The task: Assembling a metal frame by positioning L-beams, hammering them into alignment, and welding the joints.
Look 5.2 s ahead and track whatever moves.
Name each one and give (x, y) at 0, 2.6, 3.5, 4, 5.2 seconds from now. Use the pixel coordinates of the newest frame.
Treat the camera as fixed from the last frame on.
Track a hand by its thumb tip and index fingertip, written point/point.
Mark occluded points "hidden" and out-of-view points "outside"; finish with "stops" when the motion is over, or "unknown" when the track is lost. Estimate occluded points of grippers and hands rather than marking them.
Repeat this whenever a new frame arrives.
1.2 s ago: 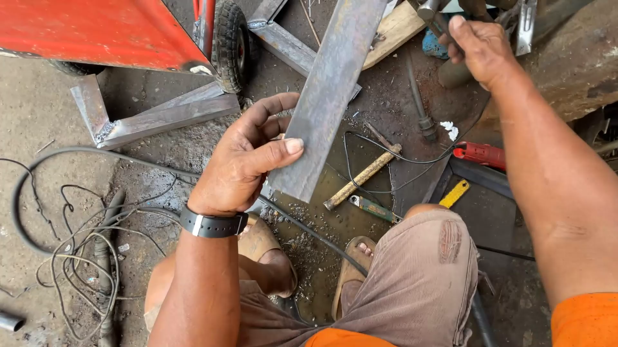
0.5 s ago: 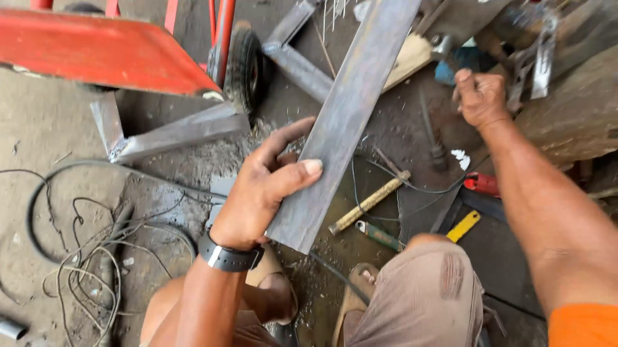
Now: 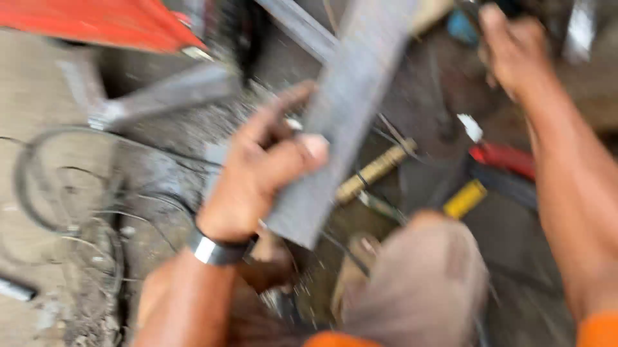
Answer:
welded L-shaped steel angle bar: (355, 87) (370, 74) (346, 130) (344, 117) (342, 145)
left hand: (316, 145)/(318, 92) (326, 139)/(322, 90) (328, 163)/(323, 100) (327, 140)/(327, 90) (326, 155)/(331, 106)
right hand: (498, 10)/(495, 58) (512, 90)/(492, 61) unknown

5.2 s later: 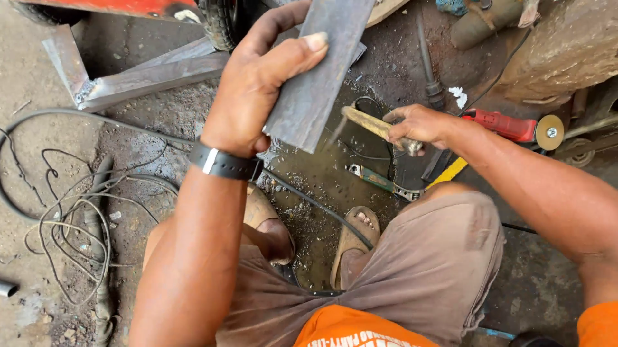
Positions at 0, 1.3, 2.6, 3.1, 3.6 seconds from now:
welded L-shaped steel angle bar: (328, 48) (316, 89) (333, 75) (317, 86) (319, 91)
chipping hammer with yellowish handle: (372, 125) (447, 97) (483, 80) (381, 147) (358, 147)
left hand: (313, 48)/(315, 13) (309, 60)/(305, 68) (324, 51)/(323, 42) (311, 56)/(313, 57) (313, 60)/(318, 67)
right hand: (392, 140)/(384, 125) (433, 110)/(435, 104) (444, 107)/(441, 106) (366, 158)/(367, 163) (345, 173)/(363, 167)

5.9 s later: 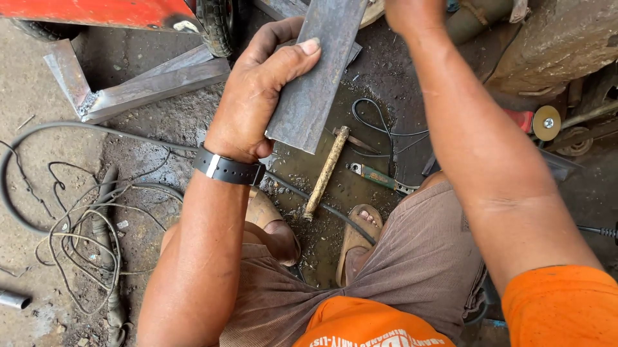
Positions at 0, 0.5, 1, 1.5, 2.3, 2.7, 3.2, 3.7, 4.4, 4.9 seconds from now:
welded L-shaped steel angle bar: (326, 48) (328, 47) (327, 38) outside (328, 61) (334, 66) (333, 96) (289, 130) (280, 97) (274, 103)
chipping hammer with yellowish handle: (327, 171) (327, 171) (327, 171) (327, 171) (327, 171) (327, 171) (327, 171) (327, 171) (328, 158) (334, 82)
left hand: (306, 51)/(311, 27) (307, 52)/(312, 26) (318, 88)/(314, 36) (323, 131)/(296, 45) (320, 145)/(327, 136) (334, 136)/(330, 140) (325, 146)/(318, 131) (290, 182)/(281, 174) (267, 120)/(266, 132) (250, 130)/(251, 131)
right hand: outside outside/(373, 2) (362, 16)/outside (307, 36)/(306, 1) (319, 89)/(318, 90) (324, 105)/(331, 103) (334, 101)/(327, 104) (341, 143)/(339, 149) (326, 171)/(337, 175) (345, 101)/(348, 106)

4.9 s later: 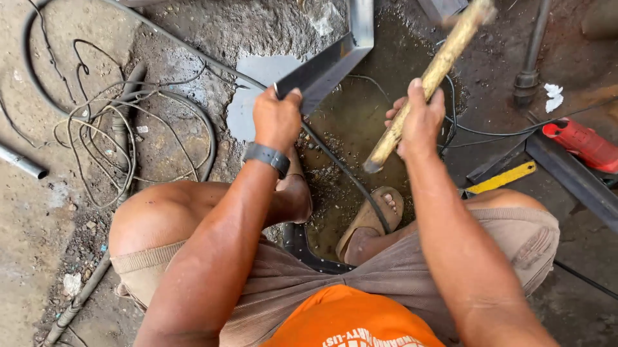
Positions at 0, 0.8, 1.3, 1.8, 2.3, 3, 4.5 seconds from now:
welded L-shaped steel angle bar: (333, 64) (332, 59) (328, 61) (327, 59) (331, 64) (325, 63) (350, 86)
chipping hammer with yellowish handle: (433, 77) (406, 66) (389, 72) (382, 73) (396, 66) (378, 73) (322, 206)
left hand: (295, 92)/(296, 91) (277, 84)/(278, 87) (283, 86)/(282, 90) (282, 82)/(280, 88) (284, 86)/(283, 89) (289, 86)/(288, 85) (388, 189)/(362, 144)
right hand: (419, 82)/(418, 88) (390, 77)/(392, 87) (374, 79)/(384, 85) (368, 82)/(378, 85) (379, 80)/(387, 79) (367, 90)/(380, 87) (367, 117)/(365, 133)

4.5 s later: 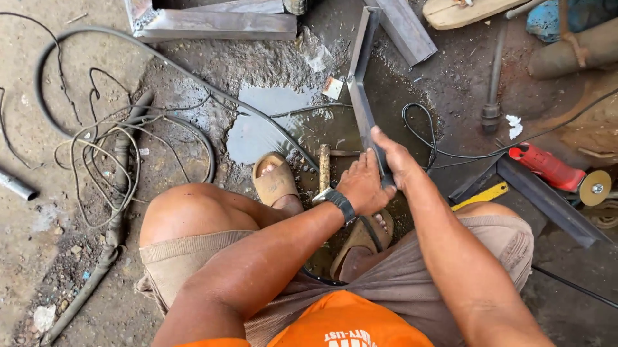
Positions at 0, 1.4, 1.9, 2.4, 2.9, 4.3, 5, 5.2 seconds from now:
welded L-shaped steel angle bar: (361, 101) (437, 102) (454, 104) outside outside outside outside outside
steel bench vise handle: (521, 10) (521, 10) (521, 10) (521, 10) (521, 10) outside (566, 22) outside
right hand: (374, 128)/(369, 145) (469, 224)/(406, 157) (474, 246)/(424, 166) (585, 151)/outside outside outside outside outside

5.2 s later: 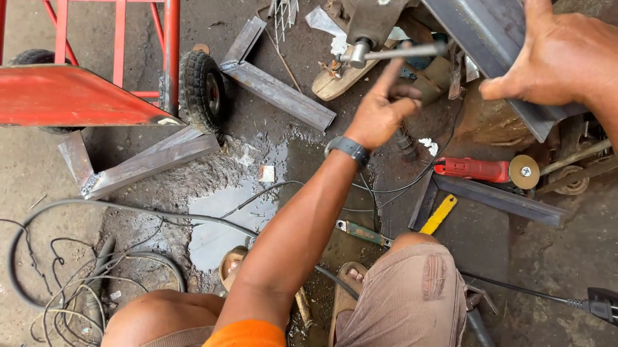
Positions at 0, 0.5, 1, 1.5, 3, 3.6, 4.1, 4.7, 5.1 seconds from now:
welded L-shaped steel angle bar: (483, 39) (486, 34) (487, 32) (489, 19) (485, 21) outside outside outside outside
steel bench vise handle: (394, 53) (396, 41) (364, 51) (320, 41) hidden (348, 80) stops
left hand: (416, 107)/(404, 46) (389, 107)/(377, 52) (390, 90)/(363, 23) (356, 66)/(310, 21) (396, 52)/(351, 21) (341, 226)/(335, 212) (338, 225)/(335, 213) (343, 221)/(343, 210) (348, 119)/(362, 119)
right hand: (495, 86)/outside (495, 90)/(540, 3) (497, 89)/(531, 4) (496, 81)/(522, 7) (506, 72)/outside (509, 37)/outside (489, 34)/outside (466, 61)/(484, 0) (485, 55)/outside

